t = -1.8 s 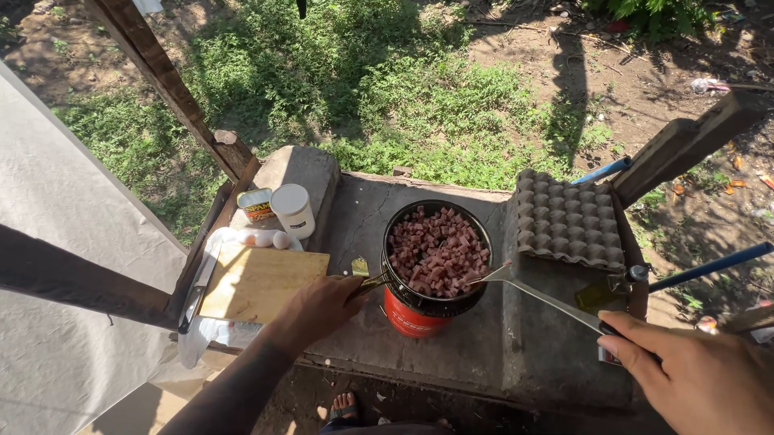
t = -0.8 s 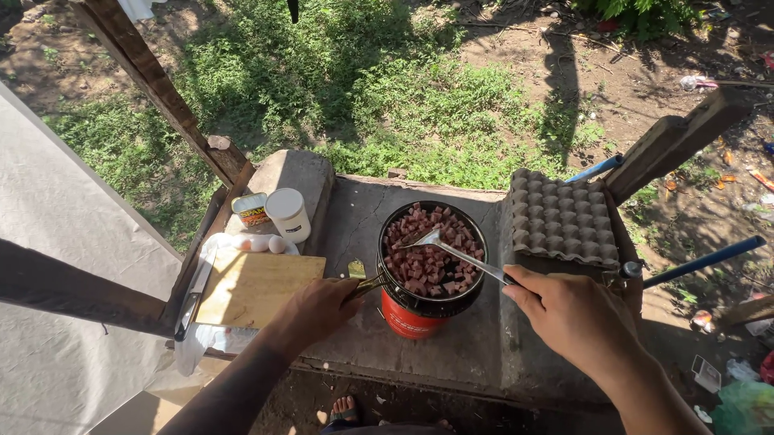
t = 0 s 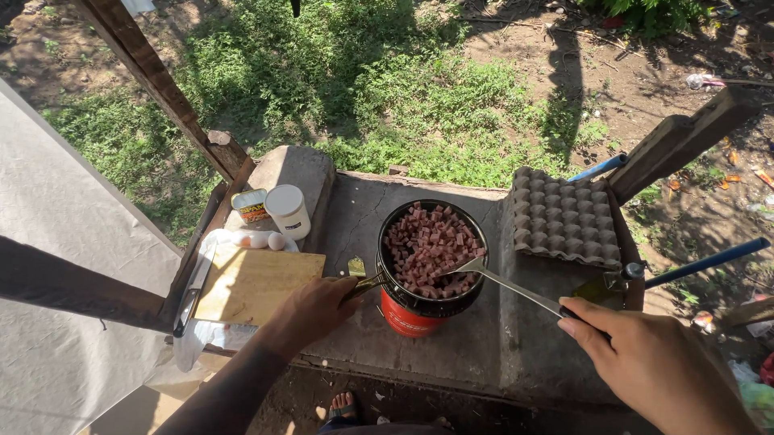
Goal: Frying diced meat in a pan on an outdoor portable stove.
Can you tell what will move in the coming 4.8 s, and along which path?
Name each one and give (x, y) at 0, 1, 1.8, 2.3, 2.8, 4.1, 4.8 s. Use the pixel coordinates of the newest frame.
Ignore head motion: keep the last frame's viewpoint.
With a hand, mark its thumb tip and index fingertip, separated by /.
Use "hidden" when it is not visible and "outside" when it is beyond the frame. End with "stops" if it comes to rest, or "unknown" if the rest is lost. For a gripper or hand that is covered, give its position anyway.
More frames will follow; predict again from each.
metal slotted spatula with black handle: (522, 291) (528, 277) (535, 310) (503, 273) (499, 261) (504, 270) (517, 279)
right hand: (571, 334)/(573, 317) (573, 314)/(579, 296) (589, 350)/(593, 334) (539, 305)/(542, 288) (529, 293)/(539, 280) (548, 307)/(550, 288) (562, 316)/(563, 295)

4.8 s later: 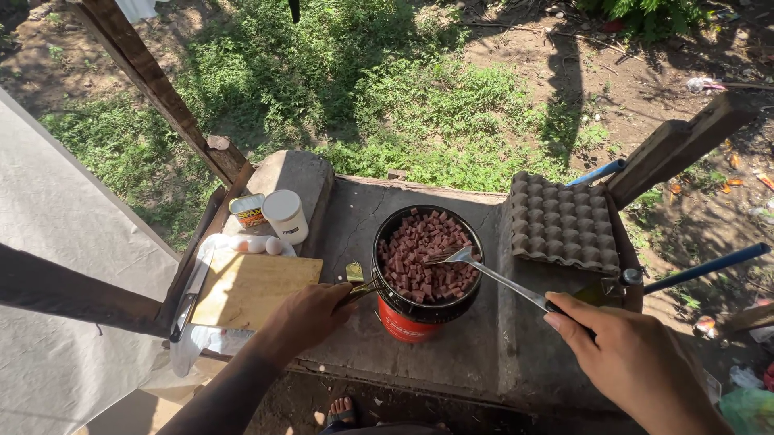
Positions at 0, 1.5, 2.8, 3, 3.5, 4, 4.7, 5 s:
metal slotted spatula with black handle: (508, 284) (541, 303) (508, 267) (495, 272) (480, 296) (521, 317) (494, 275) (454, 259)
right hand: (552, 322)/(554, 301) (590, 345)/(591, 324) (546, 301)/(552, 290) (535, 309)/(541, 291) (526, 335)/(517, 300) (580, 359)/(584, 342) (533, 313)/(539, 296) (486, 295)/(486, 267)

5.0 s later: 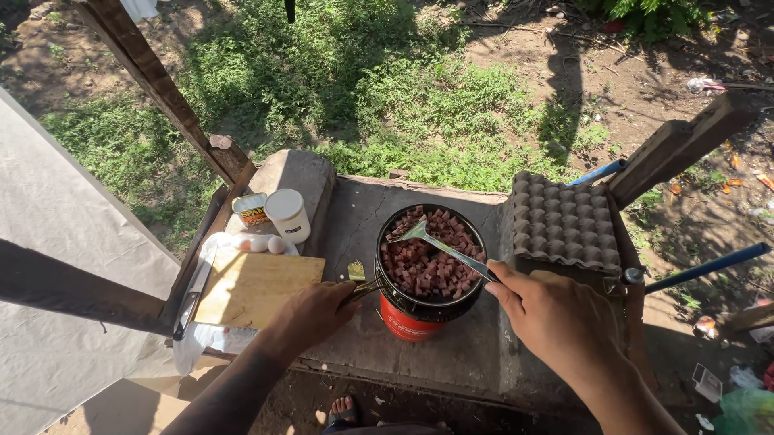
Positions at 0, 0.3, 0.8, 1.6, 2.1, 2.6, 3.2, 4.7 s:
metal slotted spatula with black handle: (460, 256) (497, 270) (524, 277) (509, 278) (511, 283) (516, 301) (513, 296) (503, 278)
right hand: (492, 292)/(492, 265) (540, 310)/(545, 289) (566, 313)/(567, 286) (548, 314)/(554, 296) (550, 316)/(553, 295) (564, 342)/(556, 371) (551, 342)/(539, 374) (534, 320)/(542, 319)

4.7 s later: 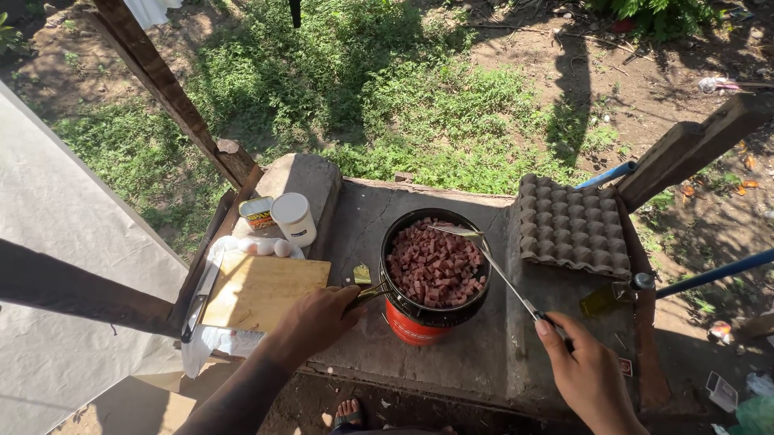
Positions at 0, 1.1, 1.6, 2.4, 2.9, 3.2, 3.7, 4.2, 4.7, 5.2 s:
metal slotted spatula with black handle: (508, 283) (496, 308) (488, 293) (456, 281) (547, 350) (580, 357) (546, 325) (502, 330) (515, 376) (541, 376)
black frying pan of diced meat: (437, 262) (437, 263) (433, 268) (419, 262) (433, 268) (439, 270) (438, 267) (431, 270) stops
left hand: (364, 309)/(356, 305) (365, 312)/(358, 297) (361, 312)/(349, 305) (347, 313)/(345, 293) (360, 315)/(348, 302) stops
right hand: (539, 326)/(547, 324) (539, 353)/(529, 392) (524, 340)/(518, 350) (475, 331)/(484, 308) (586, 410)/(587, 377) (634, 405)/(626, 373) (587, 367)/(579, 342) (548, 374)/(533, 402) (562, 421)/outside (597, 417)/outside

